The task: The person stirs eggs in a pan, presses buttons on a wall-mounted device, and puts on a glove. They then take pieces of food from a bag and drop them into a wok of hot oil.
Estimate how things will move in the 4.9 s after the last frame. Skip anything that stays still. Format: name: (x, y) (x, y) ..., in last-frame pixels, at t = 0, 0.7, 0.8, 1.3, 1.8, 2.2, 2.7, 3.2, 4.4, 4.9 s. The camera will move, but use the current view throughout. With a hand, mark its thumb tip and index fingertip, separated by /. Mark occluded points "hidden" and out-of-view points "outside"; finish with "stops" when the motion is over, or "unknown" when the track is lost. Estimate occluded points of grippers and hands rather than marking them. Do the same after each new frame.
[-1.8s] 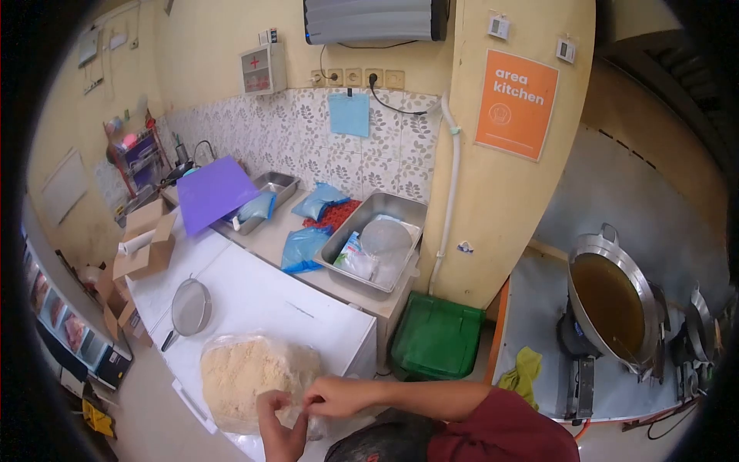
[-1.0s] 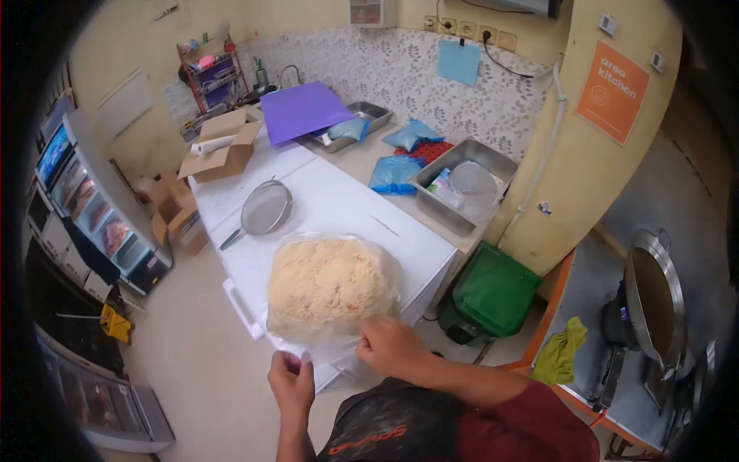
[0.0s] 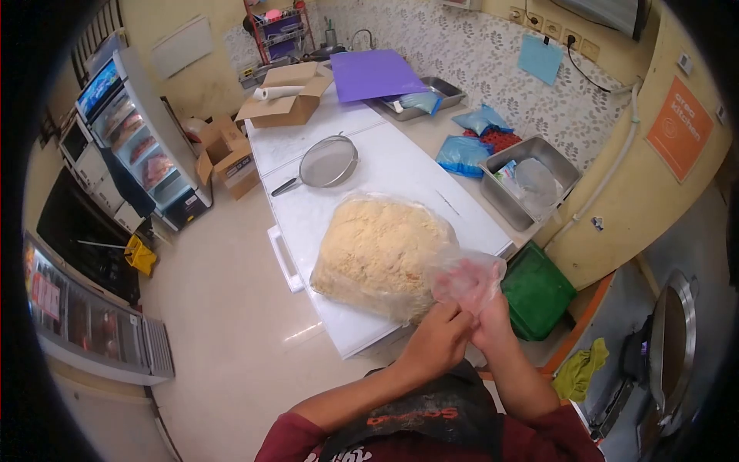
plastic-lined tray of flour: (383, 256) (383, 256) (383, 256) (397, 256) (433, 326) (528, 439) outside outside (627, 454) (627, 454)
left hand: (472, 329)/(470, 324) (398, 299)/(400, 301) (328, 251)/(330, 258) (344, 217)/(361, 228) (400, 287)/(404, 289) (526, 386)/(524, 389) (600, 459)/outside (631, 443)/(620, 447) outside outside
right hand: (503, 265)/(464, 262) (508, 250)/(491, 257) (485, 260)/(472, 272) (466, 250)/(454, 265) (486, 338)/(489, 332) outside unknown

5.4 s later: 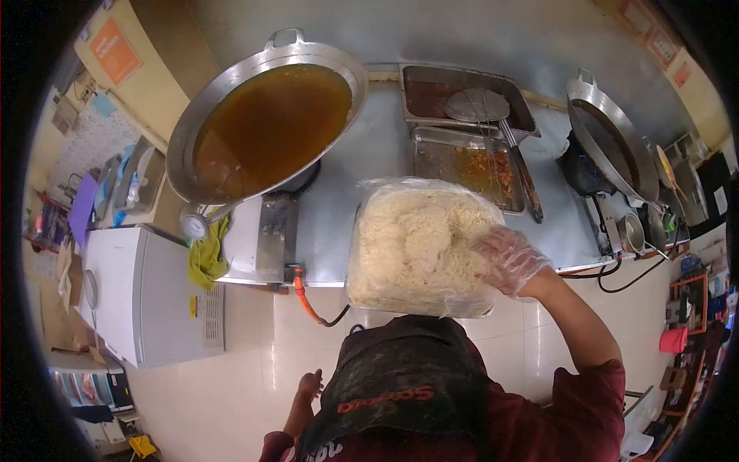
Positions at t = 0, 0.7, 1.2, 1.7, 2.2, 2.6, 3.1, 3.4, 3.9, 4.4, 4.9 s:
flour-coated chicken piece: hidden hidden (484, 223) (464, 226) (468, 225) (481, 230) (489, 212) (473, 220) (466, 229) (469, 231) (314, 100)
left hand: (319, 370)/(322, 383) (335, 403)/(338, 415) (332, 389)/(335, 400) (328, 383)/(330, 395) (316, 381)/(322, 387) (324, 390)/(325, 393) (325, 389)/(326, 393) (324, 387)/(326, 391) (326, 390)/(329, 396) (324, 389)/(330, 395) (317, 398)/(323, 404)
right hand: (485, 275)/(477, 246) (504, 267)/(486, 261) (482, 245)/(478, 215) (458, 245)/(465, 208) (474, 233)/(470, 206) (482, 220)/(469, 215) (489, 209)/(476, 179) (474, 239)/(478, 200) (471, 255)/(472, 225) (472, 249)/(477, 230) (293, 142)/(303, 113)

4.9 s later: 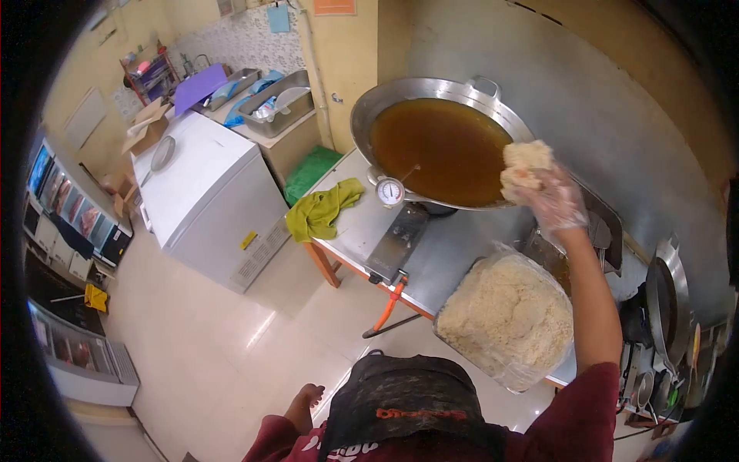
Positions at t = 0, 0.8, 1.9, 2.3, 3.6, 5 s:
flour-coated chicken piece: (525, 169) (478, 177) stops
flour-coated chicken piece: hidden hidden hidden hidden (559, 336) (466, 188)
left hand: (324, 388)/(324, 396) (328, 397)/(326, 404) (334, 389)/(330, 394) (340, 379)/(337, 386) (334, 389)/(329, 395) (334, 402)/(331, 410)
right hand: (522, 196)/(531, 180) (555, 313)/(563, 314) (519, 332)/(541, 307) (522, 322)/(526, 309) (560, 351)/(574, 324) (544, 275)/(549, 273)

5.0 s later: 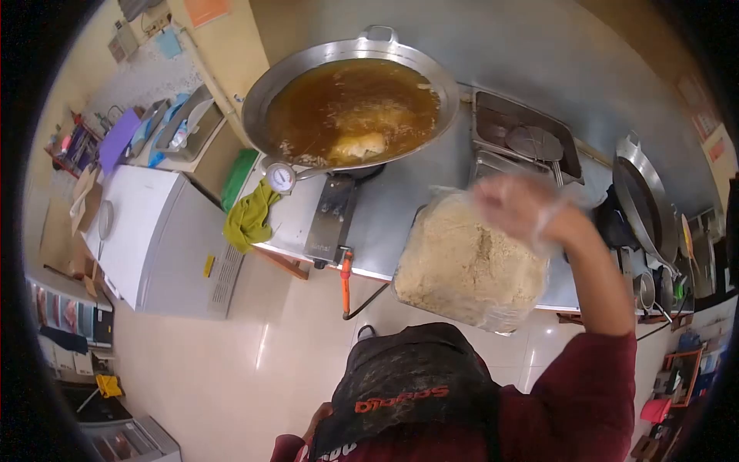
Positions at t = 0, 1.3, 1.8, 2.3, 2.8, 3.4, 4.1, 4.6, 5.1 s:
flour-coated chicken piece: hidden hidden hidden (543, 228) (508, 248) (410, 126) (394, 129) (394, 129) hidden
left hand: (335, 396)/(337, 404) (329, 378)/(332, 386) (330, 370)/(331, 378) (329, 387)/(329, 395) (328, 357)/(327, 364) (324, 389)/(327, 395) (326, 381)/(326, 388) (338, 367)/(336, 373) (323, 391)/(324, 399)
right hand: (475, 212)/(484, 207) (503, 269)/(510, 252) (469, 251)/(460, 234) (546, 243)/(550, 225) (514, 262)/(523, 236) (418, 127)/(406, 107) (503, 239)/(506, 219) (504, 227)/(505, 215) (508, 232)/(510, 226)

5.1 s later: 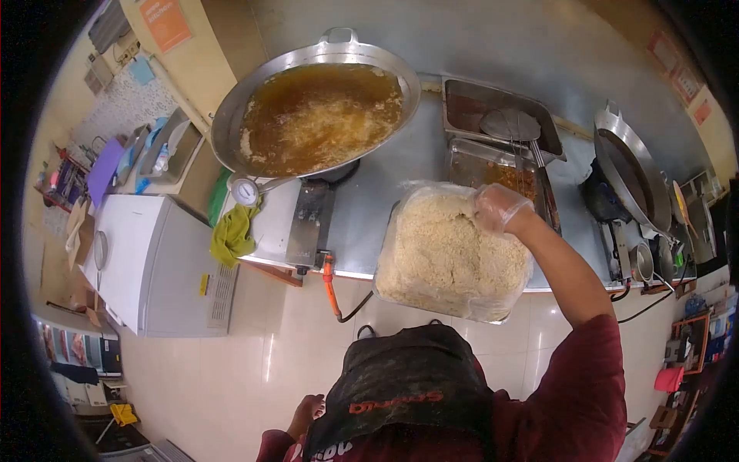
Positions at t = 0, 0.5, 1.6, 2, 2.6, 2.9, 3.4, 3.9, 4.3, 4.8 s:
large flour-coated chicken piece: hidden hidden hidden hidden hidden hidden hidden (433, 221) (440, 200) (432, 218)
left hand: (323, 395)/(325, 403) (336, 349)/(332, 356) (333, 387)/(330, 399) (337, 373)/(331, 376) (342, 371)/(334, 375) (339, 379)/(333, 383) (337, 400)/(334, 409) (332, 367)/(332, 376) (339, 382)/(338, 393) (352, 323)/(347, 326)
right hand: (482, 219)/(484, 212) (461, 209)/(457, 202) (459, 222)/(457, 211) (454, 202)/(454, 193) (430, 192)/(430, 190) (431, 193)/(423, 188) (445, 254)/(429, 236) (430, 231)/(432, 223) (449, 194)/(451, 189) (442, 206)/(443, 199)

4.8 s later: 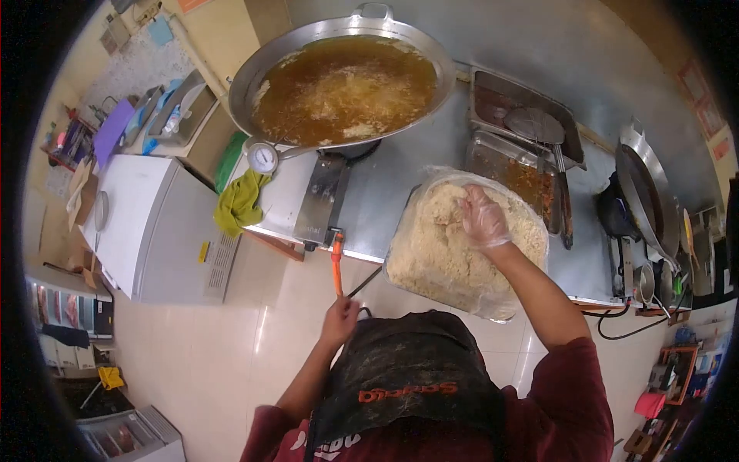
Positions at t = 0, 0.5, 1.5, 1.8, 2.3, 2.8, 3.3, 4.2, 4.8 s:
large flour-coated chicken piece: (454, 208) (480, 191) (464, 214) (464, 205) (485, 169) (454, 64) (406, 83) hidden hidden
left hand: (358, 307)/(352, 309) (461, 235)/(447, 234) (426, 273)/(420, 271) (359, 321)/(352, 325) (324, 391)/(319, 400) (331, 399)/(334, 408) (330, 402)/(335, 411) (306, 354)/(308, 363) (317, 378)/(320, 387)
right hand: (467, 197)/(469, 190) (500, 176)/(502, 172) (439, 245)/(463, 199) (456, 223)/(472, 187) (500, 168)/(494, 153) (480, 65)/(472, 55) (474, 73)/(468, 70) (479, 230)/(492, 214) (511, 233)/(511, 217)

